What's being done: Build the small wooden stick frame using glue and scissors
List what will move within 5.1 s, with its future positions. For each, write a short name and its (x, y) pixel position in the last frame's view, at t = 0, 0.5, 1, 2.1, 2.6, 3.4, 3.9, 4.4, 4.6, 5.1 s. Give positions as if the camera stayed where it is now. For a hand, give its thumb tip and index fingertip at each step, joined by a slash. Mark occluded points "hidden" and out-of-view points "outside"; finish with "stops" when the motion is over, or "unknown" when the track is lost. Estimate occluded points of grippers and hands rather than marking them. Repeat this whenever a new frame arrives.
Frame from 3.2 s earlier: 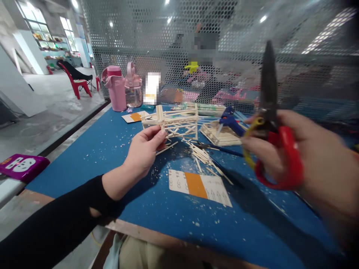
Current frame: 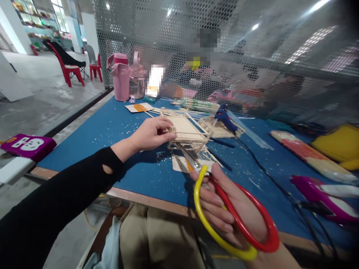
scissors with red and yellow handles: (206, 173) (200, 181) (207, 176) (198, 168) (195, 182) (204, 178) (204, 177) (202, 176) (202, 176) (286, 167)
wooden stick frame with cross braces: (187, 132) (184, 130) (186, 123) (183, 124) (171, 116) (185, 125) (185, 125) (184, 125) (183, 126) (183, 122)
left hand: (177, 134)/(172, 139) (175, 133)/(167, 137) (174, 123)/(171, 126) (175, 128)/(169, 134) (165, 117)/(161, 122) (170, 118)/(166, 123) (170, 119)/(165, 125) (170, 120)/(165, 125) (169, 120)/(164, 126) (168, 114)/(164, 122)
right hand: (206, 164)/(194, 178) (201, 188)/(187, 185) (217, 173)/(190, 179) (205, 163)/(183, 171) (194, 189)/(177, 187) (210, 175)/(180, 180) (210, 175)/(180, 179) (209, 170)/(181, 179) (206, 172)/(183, 181) (233, 169)/(242, 155)

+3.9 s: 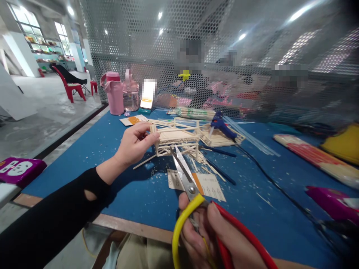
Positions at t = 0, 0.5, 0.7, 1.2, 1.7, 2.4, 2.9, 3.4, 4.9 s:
scissors with red and yellow handles: (197, 199) (195, 197) (196, 196) (286, 186) (224, 128) (215, 154) (218, 142) (217, 144) (201, 156)
wooden stick frame with cross braces: (175, 138) (174, 139) (173, 140) (173, 136) (180, 135) (177, 131) (177, 136) (174, 137) (152, 121)
left hand: (158, 133)/(155, 139) (159, 134)/(155, 139) (158, 134)/(154, 140) (156, 128)/(153, 137) (154, 121)/(149, 122) (178, 132)/(171, 132) (184, 143)/(178, 139) (148, 117)/(164, 129) (133, 114)/(148, 110)
right hand: (202, 197)/(173, 201) (201, 191)/(174, 200) (200, 193)/(177, 201) (228, 188)/(237, 170) (196, 128)/(205, 127) (201, 156)/(205, 143) (198, 141)/(204, 142) (197, 142)/(205, 137) (204, 161)/(196, 146)

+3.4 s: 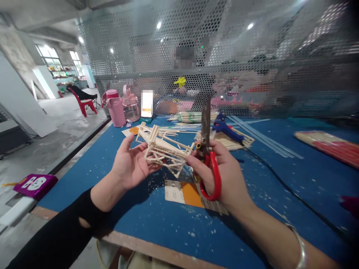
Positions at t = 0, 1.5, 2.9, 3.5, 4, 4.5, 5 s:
scissors with red and yellow handles: (206, 153) (192, 166) (196, 168) (190, 168) stops
wooden stick frame with cross braces: (164, 149) (144, 134) (139, 132) (140, 133) (135, 132) (131, 131) (132, 133)
left hand: (139, 132)/(155, 141) (125, 130)/(141, 124) (123, 129)/(139, 123) (124, 130)/(138, 122) (126, 133)/(137, 122) (129, 135)/(137, 125) (130, 135)/(138, 134)
right hand: (185, 153)/(196, 146) (194, 172)/(188, 156) (196, 169)/(184, 154) (193, 173)/(185, 158) (193, 171)/(185, 156) (196, 172)/(188, 154) (195, 170)/(188, 157)

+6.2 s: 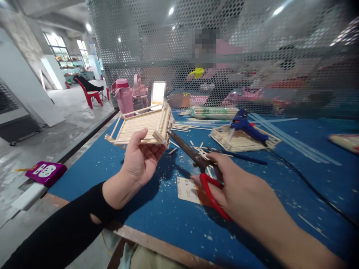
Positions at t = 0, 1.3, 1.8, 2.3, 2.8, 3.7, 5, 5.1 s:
scissors with red and yellow handles: (204, 166) (209, 160) (210, 162) (209, 163) (205, 164) (198, 166) (245, 148) (241, 148)
wooden stick frame with cross braces: (143, 127) (141, 123) (148, 124) (148, 127) (144, 129) (144, 130) (198, 147) (201, 143)
left hand: (148, 128)/(154, 128) (144, 126)/(149, 128) (141, 126)/(150, 127) (144, 128)/(151, 128) (149, 129)/(154, 129) (148, 128)/(154, 128) (179, 116)/(198, 138) (177, 112)/(197, 136)
right hand: (199, 173)/(204, 156) (214, 169)/(207, 149) (215, 170)/(205, 151) (217, 174)/(205, 153) (210, 174)/(202, 156) (202, 175)/(195, 158) (222, 146)/(225, 145) (221, 145)/(225, 147)

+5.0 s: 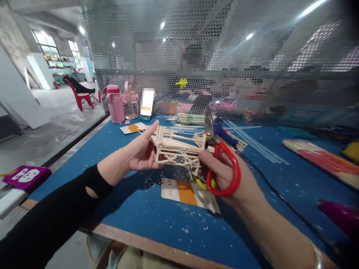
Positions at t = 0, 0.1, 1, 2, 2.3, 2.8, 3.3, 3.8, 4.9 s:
scissors with red and yellow handles: (213, 149) (210, 150) (240, 147) (214, 155) (211, 156) (204, 157) stops
left hand: (162, 121)/(178, 142) (159, 118)/(176, 140) (170, 142)/(169, 141) (171, 151)/(164, 160) (150, 131)/(149, 142) (172, 160)/(166, 167) (133, 123)/(138, 130) (168, 149)/(169, 157) (171, 175)/(176, 162)
right hand: (196, 148)/(199, 147) (195, 147)/(200, 149) (203, 155)/(214, 138) (185, 159)/(198, 149) (184, 158)/(197, 150) (182, 161)/(193, 151) (182, 160)/(193, 151) (181, 161)/(191, 152) (183, 160)/(193, 149)

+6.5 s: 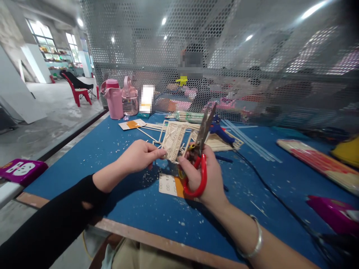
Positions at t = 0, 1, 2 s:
scissors with red and yellow handles: (197, 152) (204, 152) (202, 170)
wooden stick frame with cross braces: (175, 140) (165, 142) (164, 137)
left hand: (166, 151)/(162, 163) (167, 146)/(165, 144) (170, 145)/(166, 143)
right hand: (179, 155)/(187, 148) (196, 162)/(195, 140) (204, 178)/(197, 155)

